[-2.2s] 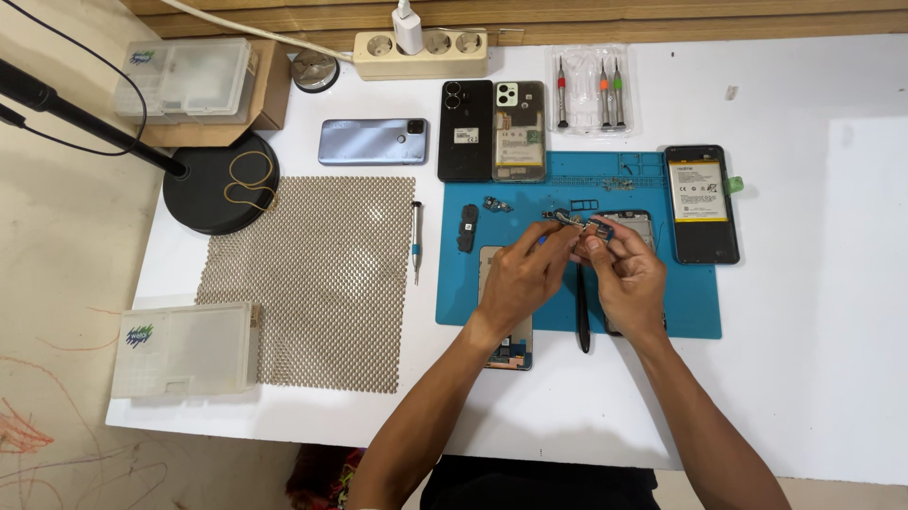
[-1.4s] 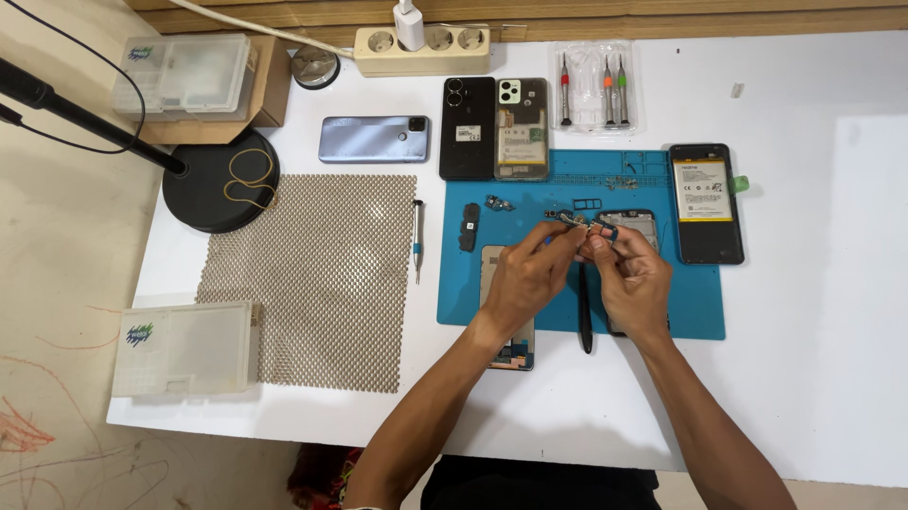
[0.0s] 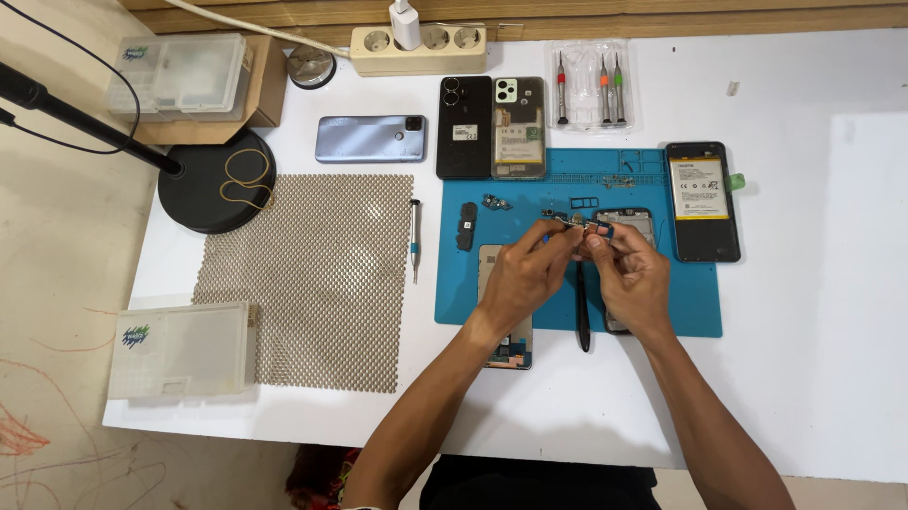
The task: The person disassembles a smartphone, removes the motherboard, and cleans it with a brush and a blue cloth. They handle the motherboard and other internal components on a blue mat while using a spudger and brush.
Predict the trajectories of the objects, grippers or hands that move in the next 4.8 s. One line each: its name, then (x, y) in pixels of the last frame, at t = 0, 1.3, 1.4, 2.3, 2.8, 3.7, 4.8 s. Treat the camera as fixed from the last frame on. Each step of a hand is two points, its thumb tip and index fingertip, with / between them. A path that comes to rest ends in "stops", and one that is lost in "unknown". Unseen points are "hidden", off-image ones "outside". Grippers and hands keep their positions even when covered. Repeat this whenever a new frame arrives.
left hand: (574, 244)/(580, 231) (573, 242)/(573, 235) (574, 243)/(573, 237) (572, 246)/(578, 232) (572, 244)/(573, 233) (570, 246)/(573, 237) (454, 219)/(444, 210)
right hand: (592, 241)/(587, 230) (588, 241)/(585, 227) (588, 241)/(585, 228) (586, 243)/(585, 230) (585, 242)/(584, 228) (585, 246)/(584, 231) (591, 233)/(595, 208)

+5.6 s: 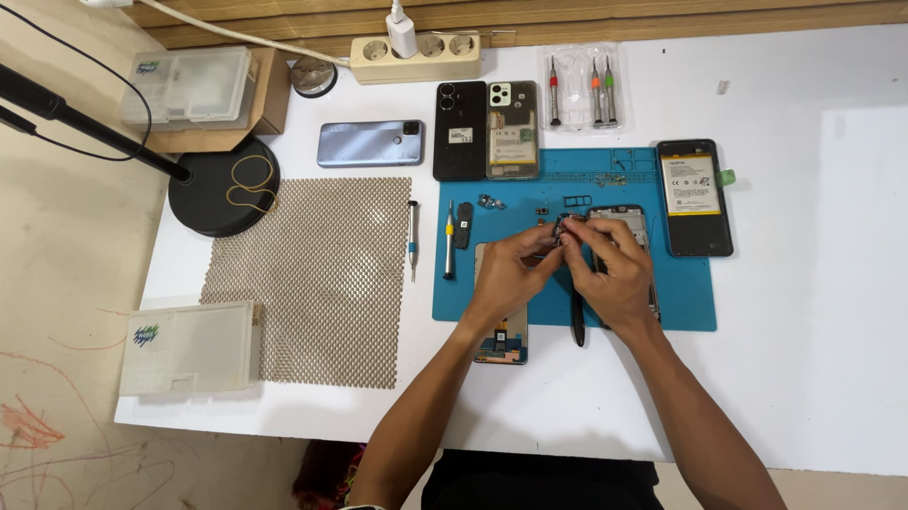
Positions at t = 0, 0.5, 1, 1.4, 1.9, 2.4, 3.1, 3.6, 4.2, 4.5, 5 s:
smartphone motherboard: (556, 235) (564, 231) (569, 232) (570, 227) (568, 227) (575, 230) (579, 230) (573, 228) (583, 229) (586, 229) (575, 225)
left hand: (562, 250)/(568, 223) (566, 253)/(566, 220) (570, 258)/(571, 224) (574, 251)/(569, 217) (577, 248)/(571, 216) (574, 260)/(574, 225) (579, 257)/(576, 226) (578, 253)/(574, 219) (588, 266)/(586, 226) (589, 263)/(586, 226) (578, 252)/(577, 218)
right hand: (564, 240)/(566, 222) (563, 241)/(569, 230) (567, 239)/(574, 232) (577, 233)/(582, 231) (571, 237)/(576, 226) (573, 242)/(578, 232) (593, 229)/(594, 238) (576, 241)/(582, 225) (581, 234)/(591, 232) (586, 232)/(598, 234) (578, 230)/(581, 219)

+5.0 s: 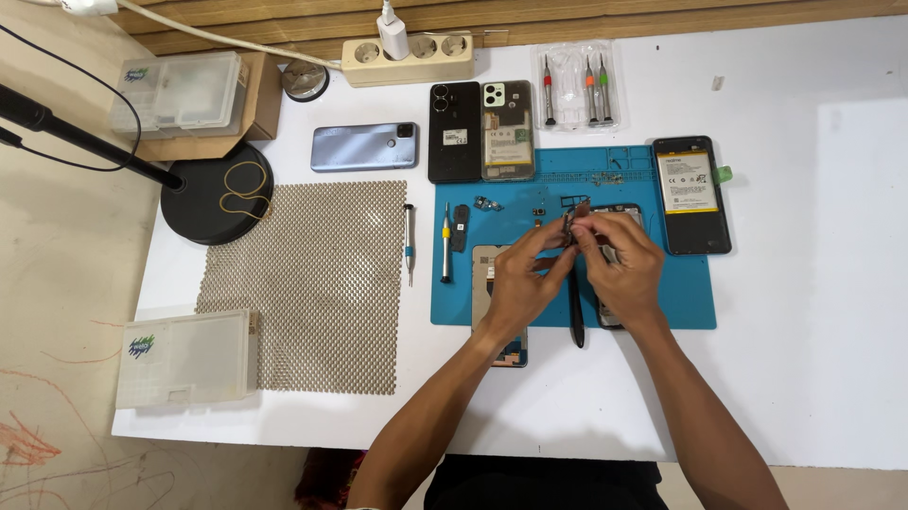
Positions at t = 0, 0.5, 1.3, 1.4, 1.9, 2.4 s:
right hand: (575, 230)/(577, 219) (586, 222)/(587, 220) (582, 225)/(585, 215) (584, 223)/(587, 216) (592, 221)/(591, 221) (578, 227)/(586, 206)

